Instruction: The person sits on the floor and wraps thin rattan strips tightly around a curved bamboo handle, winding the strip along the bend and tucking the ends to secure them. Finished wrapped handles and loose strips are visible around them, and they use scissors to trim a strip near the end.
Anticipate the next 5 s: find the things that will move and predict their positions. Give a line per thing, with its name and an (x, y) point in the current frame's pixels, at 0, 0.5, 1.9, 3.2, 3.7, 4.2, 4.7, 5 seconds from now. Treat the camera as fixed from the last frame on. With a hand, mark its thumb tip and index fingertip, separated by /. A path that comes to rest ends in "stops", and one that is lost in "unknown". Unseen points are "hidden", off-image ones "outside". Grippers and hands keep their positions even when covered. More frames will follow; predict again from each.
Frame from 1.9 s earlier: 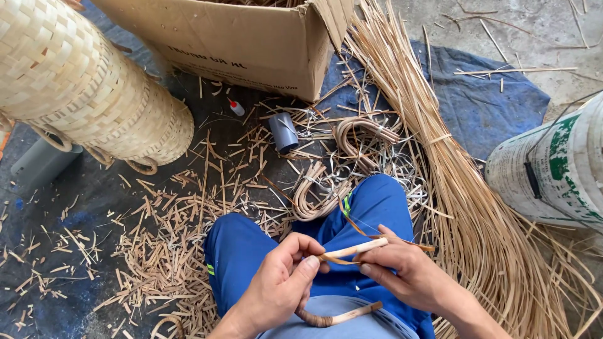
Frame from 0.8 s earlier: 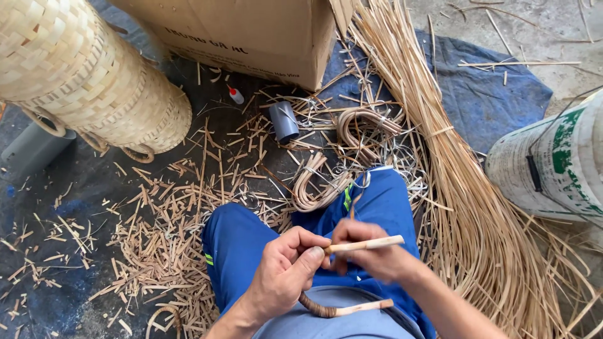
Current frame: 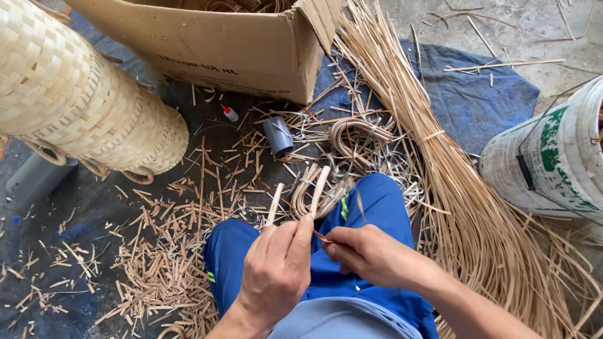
U-shaped bamboo handle: (315, 202) (308, 212) (291, 324) (273, 199) (299, 206) (309, 218) (305, 308) (302, 310)
thin brown rattan strip: (323, 238) (312, 254) (329, 246) (304, 236) (322, 226) (331, 249) (337, 219) (340, 220)
left hand: (306, 242)/(311, 215) (294, 249)/(296, 222) (323, 261)/(332, 267) (262, 217)/(261, 209) (284, 224)/(286, 214) (292, 234)/(294, 223) (303, 232)/(308, 235) (307, 239)/(314, 239)
right hand: (329, 255)/(335, 254) (321, 268)/(305, 276) (335, 239)/(313, 226) (366, 218)/(360, 218) (324, 224)/(318, 204) (356, 247)/(344, 256) (352, 217)/(352, 214) (361, 208)/(360, 218)

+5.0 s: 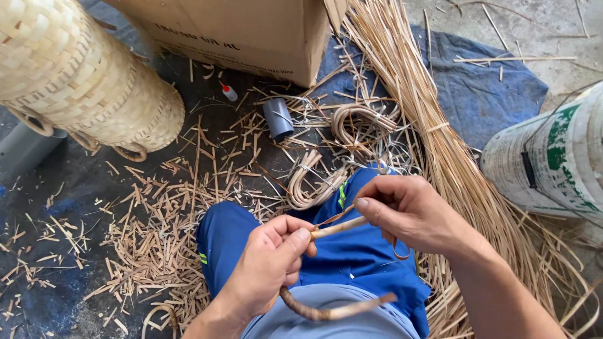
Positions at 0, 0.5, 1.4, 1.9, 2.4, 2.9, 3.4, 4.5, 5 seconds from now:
U-shaped bamboo handle: (296, 305) (255, 225) (312, 218) (303, 285) (331, 222) (327, 228) (309, 210) (299, 206) (321, 192)
thin brown rattan strip: (339, 216) (337, 272) (365, 225) (321, 218) (329, 249) (328, 244) (344, 257) (339, 246) (357, 240)
large brass-handled scissors: hidden hidden hidden hidden hidden hidden hidden (421, 254) (421, 273)
left hand: (305, 233)/(312, 234) (316, 258)/(319, 242) (304, 241)/(301, 227) (293, 217)/(301, 216) (318, 247)/(314, 234) (316, 245)/(317, 231) (298, 233)/(298, 221) (291, 227)/(290, 215) (315, 213)/(312, 198)
right hand: (362, 204)/(360, 214) (351, 284)/(350, 279) (327, 264)/(316, 225) (338, 228)/(329, 216) (331, 262)/(320, 248) (334, 251)/(327, 247) (425, 223)/(426, 212) (406, 275)/(419, 271) unknown

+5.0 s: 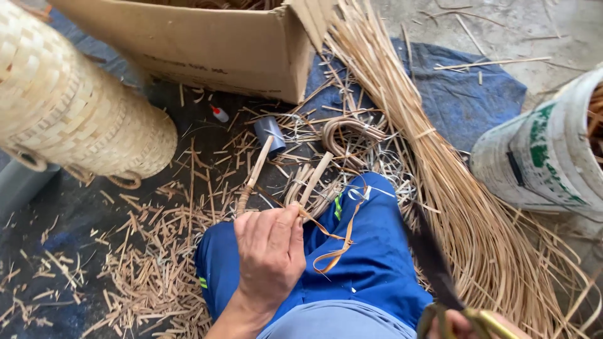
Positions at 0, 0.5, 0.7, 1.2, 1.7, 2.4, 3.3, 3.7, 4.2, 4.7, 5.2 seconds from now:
U-shaped bamboo handle: (304, 198) (320, 200) (325, 209) (325, 212) (315, 210) (335, 239) (304, 273) (313, 282) (341, 252) (357, 288) (295, 236)
thin brown rattan strip: (343, 241) (343, 241) (343, 238) (342, 225) (331, 241) (338, 254) (281, 199) (303, 219) (333, 258) (351, 281) (341, 272)
large brass-handled scissors: (414, 269) (414, 307) (399, 296) (397, 287) (437, 282) hidden (433, 305) stops
left hand: (300, 219)/(296, 204) (312, 225)/(310, 207) (316, 235)/(314, 217) (316, 240)/(313, 223) (304, 234)/(302, 222) (321, 255)/(326, 246) (283, 216)/(288, 221) (300, 232)/(306, 230) (325, 259)/(332, 250) (342, 300)/(350, 287) (325, 283)/(337, 276)

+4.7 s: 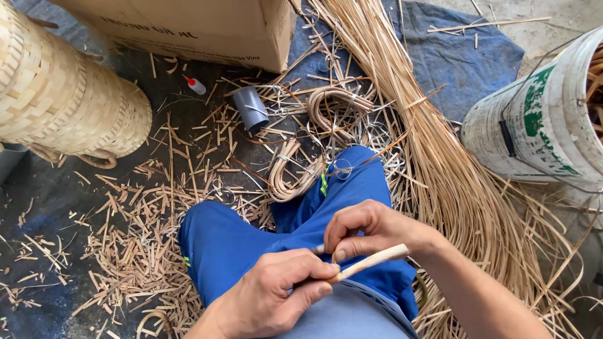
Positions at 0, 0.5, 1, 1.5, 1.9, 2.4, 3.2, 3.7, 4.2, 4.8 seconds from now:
U-shaped bamboo handle: (341, 275) (279, 221) (300, 246) (305, 258) (305, 266) (307, 264) (297, 260) (308, 267) (308, 267) (304, 263)
thin brown rattan strip: (335, 267) (328, 257) (323, 258) (322, 256) (324, 254) (322, 257) (319, 275) (333, 240) (335, 237) (332, 232)
left hand: (326, 288)/(334, 274) (311, 269)/(322, 262) (312, 262)/(302, 235) (309, 268)/(299, 251) (313, 277)/(300, 259) (313, 276)/(309, 256) (308, 267)/(300, 261) (313, 276)/(306, 265) (313, 278)/(307, 265) (313, 273)/(305, 262)
right hand: (338, 257)/(336, 250) (333, 262)/(334, 255) (330, 261)/(336, 258) (330, 245)/(329, 241) (332, 239)/(328, 239) (328, 240)/(325, 241) (324, 273)/(317, 254) (324, 250)/(319, 253) (329, 246)/(323, 249) (325, 239)/(322, 247)

